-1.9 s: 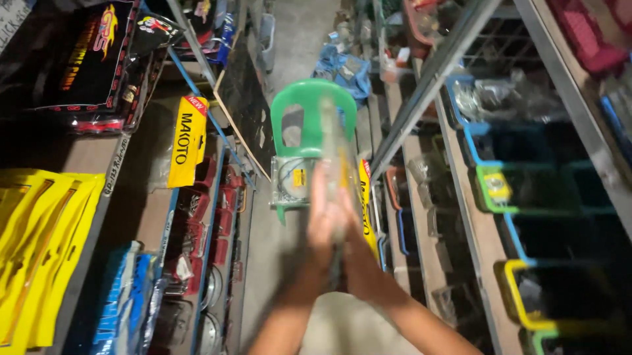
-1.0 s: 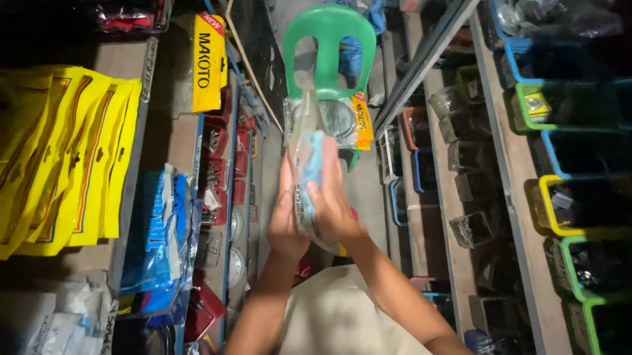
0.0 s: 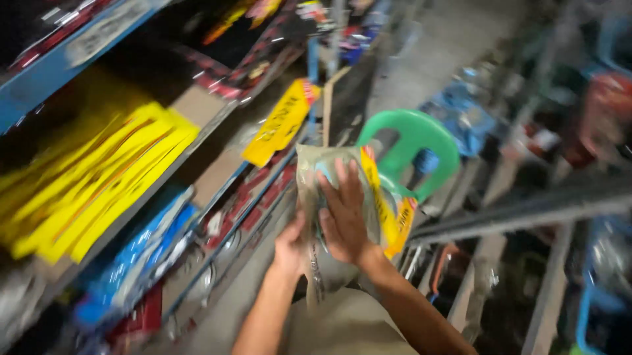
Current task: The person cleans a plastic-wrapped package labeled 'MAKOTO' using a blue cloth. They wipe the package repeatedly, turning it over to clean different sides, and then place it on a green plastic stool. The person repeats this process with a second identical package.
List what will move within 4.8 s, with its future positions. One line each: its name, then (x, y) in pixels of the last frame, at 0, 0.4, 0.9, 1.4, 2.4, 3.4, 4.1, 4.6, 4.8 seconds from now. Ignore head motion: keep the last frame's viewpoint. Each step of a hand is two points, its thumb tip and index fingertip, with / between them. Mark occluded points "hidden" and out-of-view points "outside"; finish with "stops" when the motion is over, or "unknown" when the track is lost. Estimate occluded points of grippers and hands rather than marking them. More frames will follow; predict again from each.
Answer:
clear plastic MAKOTO package with yellow header: (339, 212) (297, 241) outside outside outside outside outside outside outside
small light blue cloth: (327, 182) (288, 231) (258, 333) outside (243, 350) outside outside outside outside
left hand: (297, 216)/(309, 198) (305, 287)/(291, 239) outside outside outside outside outside outside outside
right hand: (322, 211)/(319, 175) (296, 229)/(272, 198) (242, 309)/(259, 311) outside (225, 346)/(242, 325) outside outside outside outside

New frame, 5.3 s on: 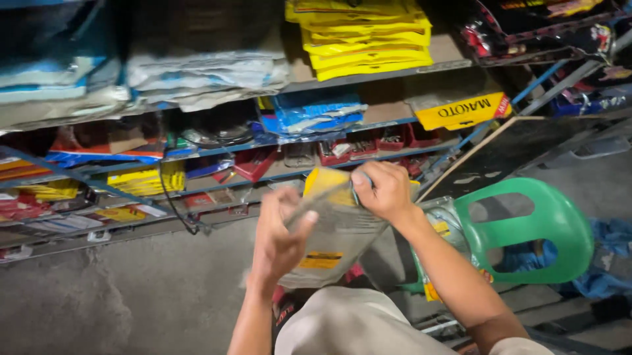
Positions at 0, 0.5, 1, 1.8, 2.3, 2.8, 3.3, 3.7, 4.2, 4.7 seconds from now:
clear plastic MAKOTO package with yellow header: (328, 229) (267, 236) (290, 235) (283, 219) (253, 208) (274, 214) (342, 217) (355, 214) (304, 226) (227, 235)
small light blue cloth: (359, 185) (275, 211) (308, 201) (350, 188) (279, 200) (313, 180) (402, 172) (436, 162) (388, 191) (276, 262)
left hand: (315, 214)/(299, 192) (253, 218)/(256, 218) (266, 212)/(268, 215) (216, 206)/(218, 206) (248, 199)/(236, 187) (248, 190)/(241, 194) (278, 195)/(282, 202) (269, 214)/(277, 219) (212, 230)/(222, 234) (215, 256)/(218, 226)
right hand: (352, 177)/(355, 180) (270, 211)/(286, 202) (302, 205)/(317, 204) (374, 167)/(356, 177) (279, 183)/(292, 197) (310, 175)/(319, 181) (395, 171)/(406, 177) (447, 136)/(428, 155) (380, 185)/(386, 201) (270, 263)/(266, 256)

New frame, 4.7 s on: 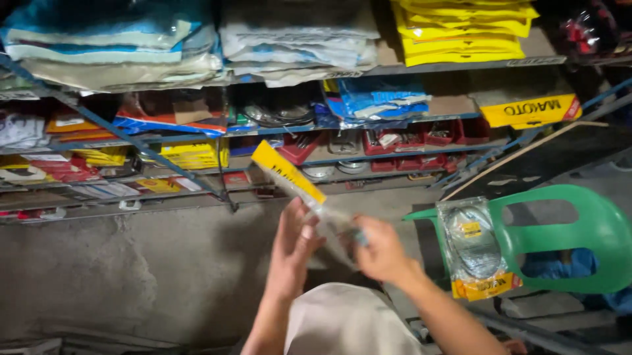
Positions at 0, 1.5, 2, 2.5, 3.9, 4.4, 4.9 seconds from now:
clear plastic MAKOTO package with yellow header: (314, 207) (246, 298) outside outside outside (63, 270) (278, 196)
small light blue cloth: (359, 238) (300, 313) outside outside outside (185, 319) (330, 211)
left hand: (310, 227)/(305, 198) (310, 347)/(252, 297) outside outside outside (144, 349)/(117, 301) (344, 285)/(315, 227)
right hand: (352, 238)/(350, 231) (327, 309)/(271, 279) (190, 351)/(136, 331) outside outside (173, 316)/(140, 284) (349, 240)/(324, 208)

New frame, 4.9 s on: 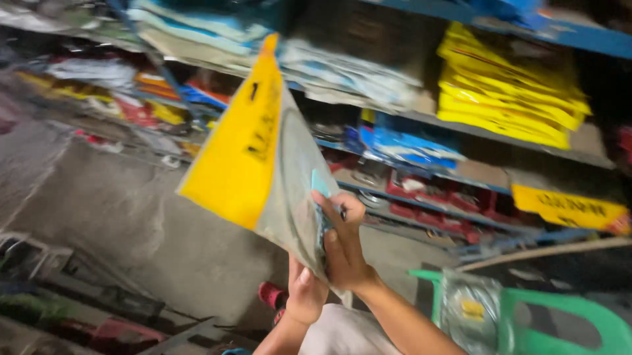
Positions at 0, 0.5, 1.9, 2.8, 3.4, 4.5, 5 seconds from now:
clear plastic MAKOTO package with yellow header: (281, 173) (439, 217) (552, 269) outside (541, 273) outside outside
small light blue cloth: (321, 202) (501, 236) (523, 273) outside (592, 243) outside outside
left hand: (309, 271)/(306, 214) (353, 304)/(362, 284) (544, 310)/(556, 298) outside (526, 251)/(546, 250) outside (614, 312)/outside
right hand: (329, 233)/(317, 198) (493, 304)/(489, 243) (455, 277)/(494, 275) (575, 331)/(608, 310) (552, 249)/(587, 243) outside outside

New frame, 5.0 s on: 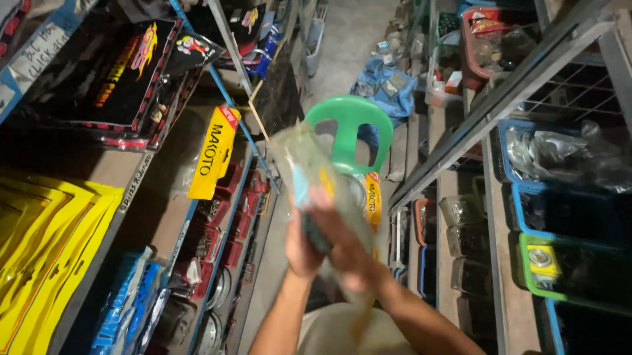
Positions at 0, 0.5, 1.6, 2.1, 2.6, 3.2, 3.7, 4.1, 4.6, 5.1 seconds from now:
clear plastic MAKOTO package with yellow header: (324, 207) (298, 232) (271, 244) (299, 181) (304, 154) (259, 190) (253, 246) (282, 233) (278, 182) (332, 173)
small light blue cloth: (304, 197) (265, 247) (240, 279) (288, 191) (297, 157) (256, 206) (225, 280) (259, 279) (262, 232) (333, 150)
left hand: (298, 216)/(305, 188) (246, 258)/(265, 234) (248, 272)/(266, 261) (282, 200)/(284, 175) (282, 183)/(298, 165) (254, 252)/(257, 212) (244, 303)/(268, 282) (256, 292)/(270, 264) (251, 226)/(269, 184) (316, 200)/(327, 172)
right hand: (331, 219)/(318, 190) (273, 296)/(260, 255) (253, 339)/(246, 288) (300, 240)/(294, 199) (305, 207)/(300, 167) (273, 250)/(262, 214) (239, 318)/(233, 279) (268, 305)/(264, 286) (287, 286)/(267, 247) (327, 175)/(330, 137)

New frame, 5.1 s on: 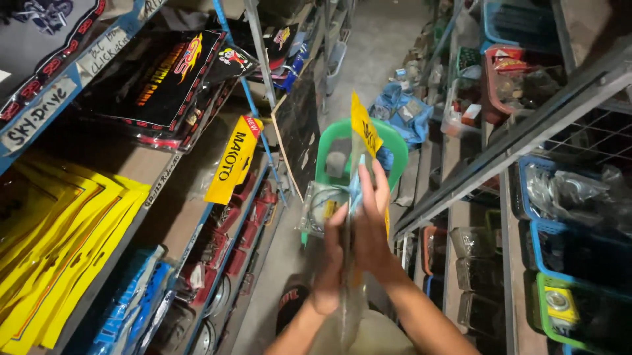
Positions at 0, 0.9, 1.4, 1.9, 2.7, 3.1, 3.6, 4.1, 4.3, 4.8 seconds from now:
clear plastic MAKOTO package with yellow header: (354, 212) (273, 263) (277, 261) (309, 216) (341, 214) (319, 268) (303, 308) outside (296, 320) (332, 237)
small light blue cloth: (357, 187) (268, 314) (273, 324) hidden hidden (347, 236) (269, 345) (335, 332) (355, 292) (339, 211)
left hand: (336, 241)/(348, 209) (243, 318)/(270, 263) (250, 301)/(280, 281) (304, 247)/(304, 214) (331, 230)/(334, 199) (301, 260)/(305, 256) outside outside/(255, 353) (263, 326)/(267, 318) (312, 233)/(312, 231)
right hand: (348, 211)/(355, 174) (264, 340)/(278, 290) (275, 325)/(279, 286) (300, 263)/(306, 228) (326, 234)/(340, 197) (354, 241)/(349, 224) (256, 352)/(278, 340) (325, 324)/(341, 334) (347, 283)/(359, 293) (345, 207)/(352, 212)

